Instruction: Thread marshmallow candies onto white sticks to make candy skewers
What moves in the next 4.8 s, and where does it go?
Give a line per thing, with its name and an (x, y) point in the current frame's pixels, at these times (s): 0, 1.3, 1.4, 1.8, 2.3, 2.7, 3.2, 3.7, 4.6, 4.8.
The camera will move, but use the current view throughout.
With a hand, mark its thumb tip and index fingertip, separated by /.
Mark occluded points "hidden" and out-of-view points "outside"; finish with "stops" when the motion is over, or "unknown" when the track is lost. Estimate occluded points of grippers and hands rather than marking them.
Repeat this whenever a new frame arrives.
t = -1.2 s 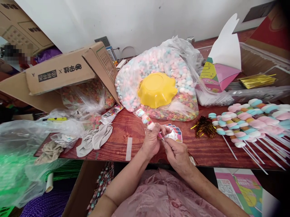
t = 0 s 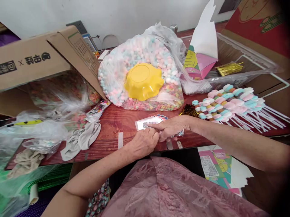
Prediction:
marshmallow skewer in clear printed sleeve: (177, 133) (151, 115) (145, 112) (156, 111) (160, 114) (159, 114) (164, 116) (170, 117) (184, 192) (181, 194)
gold twist tie: hidden hidden hidden (185, 120) (163, 129) (167, 128) (157, 129) (161, 128) (160, 171) (159, 173)
left hand: (154, 139)/(156, 143) (151, 129)/(151, 133) (149, 129)/(149, 132) (158, 127)/(158, 130) (159, 129)/(160, 133) (159, 128)/(159, 132) (161, 130)/(157, 138) (161, 128)/(156, 137) (165, 173)/(156, 177) (163, 177)/(153, 180)

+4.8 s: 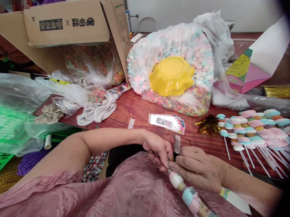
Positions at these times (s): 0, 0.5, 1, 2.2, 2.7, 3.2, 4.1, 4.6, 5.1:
marshmallow skewer in clear printed sleeve: (190, 197) (174, 147) (170, 115) (141, 110) (134, 111) (96, 106) (146, 126) (162, 92) hidden
pink cardboard display box: (258, 64) (258, 64) (258, 64) (258, 64) (229, 62) (176, 58) (115, 93) (122, 97) (121, 97)
gold twist tie: (169, 168) (168, 131) hidden (145, 106) (138, 108) (92, 99) (126, 98) (145, 97) hidden
left hand: (179, 174)/(162, 172) (173, 134)/(169, 130) (177, 116)/(179, 102) (146, 112)/(145, 108) (138, 114)/(138, 111) (102, 106)/(97, 100) (138, 115)/(137, 103) (134, 114)/(136, 105) (137, 114)/(135, 105)
right hand: (180, 170)/(169, 170) (174, 133)/(174, 137) (176, 118)/(177, 125) (210, 123)/(200, 122) unknown

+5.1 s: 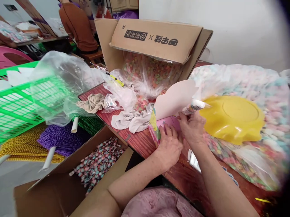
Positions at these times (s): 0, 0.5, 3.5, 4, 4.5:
left hand: (179, 144)/(178, 132) (178, 145)/(177, 133) (168, 147)/(167, 138) stops

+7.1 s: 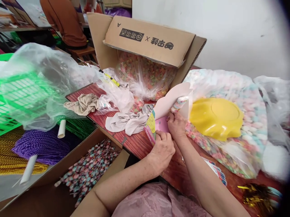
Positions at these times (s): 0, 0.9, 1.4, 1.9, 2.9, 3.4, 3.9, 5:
marshmallow skewer in clear printed sleeve: (180, 103) (238, 157) (224, 158) (224, 164) (240, 173) hidden hidden (226, 197)
pink cardboard display box: (162, 119) (165, 117) (164, 117) (163, 118) (170, 134) (167, 125) (164, 123) (173, 131)
gold twist tie: hidden (212, 160) (206, 165) (205, 166) (204, 155) hidden hidden (205, 176)
left hand: (168, 145)/(165, 137) (178, 145)/(167, 119) (180, 145)/(165, 123) (172, 144)/(170, 128) (177, 163)/(175, 149) (179, 154)/(173, 131) (177, 159)/(175, 128) (173, 154)/(179, 125)
right hand: (170, 113)/(168, 115) (213, 162)/(202, 165) (208, 169)/(202, 175) (206, 172)/(200, 173) (203, 156)/(197, 151) unknown

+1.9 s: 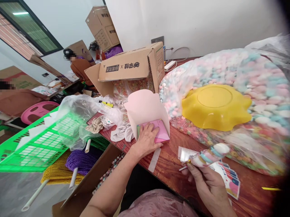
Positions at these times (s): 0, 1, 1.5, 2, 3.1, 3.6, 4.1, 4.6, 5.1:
marshmallow skewer in clear printed sleeve: (208, 156) (213, 162) hidden hidden (202, 190) (168, 157) (157, 166) (151, 164) (155, 172)
pink cardboard display box: (150, 122) (158, 136) (154, 127) (151, 126) (158, 132) (161, 133) (149, 135) (147, 124) (144, 118)
gold twist tie: (188, 162) (184, 149) hidden hidden (182, 170) (178, 168) (174, 167) (168, 163) (172, 171)
left hand: (162, 144)/(159, 130) (165, 162)/(163, 148) (167, 153)/(161, 132) (168, 158)/(163, 128) (164, 154)/(161, 126) (165, 146)/(164, 131) (165, 144)/(158, 128) (164, 137)/(158, 123) (158, 129)/(157, 120)
right hand: (189, 166)/(185, 169) (181, 151)/(181, 147) unknown

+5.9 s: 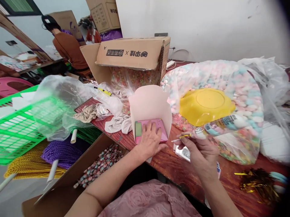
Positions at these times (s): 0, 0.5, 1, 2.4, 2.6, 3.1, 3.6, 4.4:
marshmallow skewer in clear printed sleeve: (217, 127) (179, 107) hidden (168, 103) (164, 103) (166, 104) (169, 104) (171, 107)
gold twist tie: (185, 137) (166, 114) hidden hidden hidden hidden hidden hidden
left hand: (165, 145)/(159, 129) (162, 138)/(159, 128) (163, 139)/(159, 131) stops
right hand: (183, 138)/(181, 136) (162, 115)/(161, 118) unknown

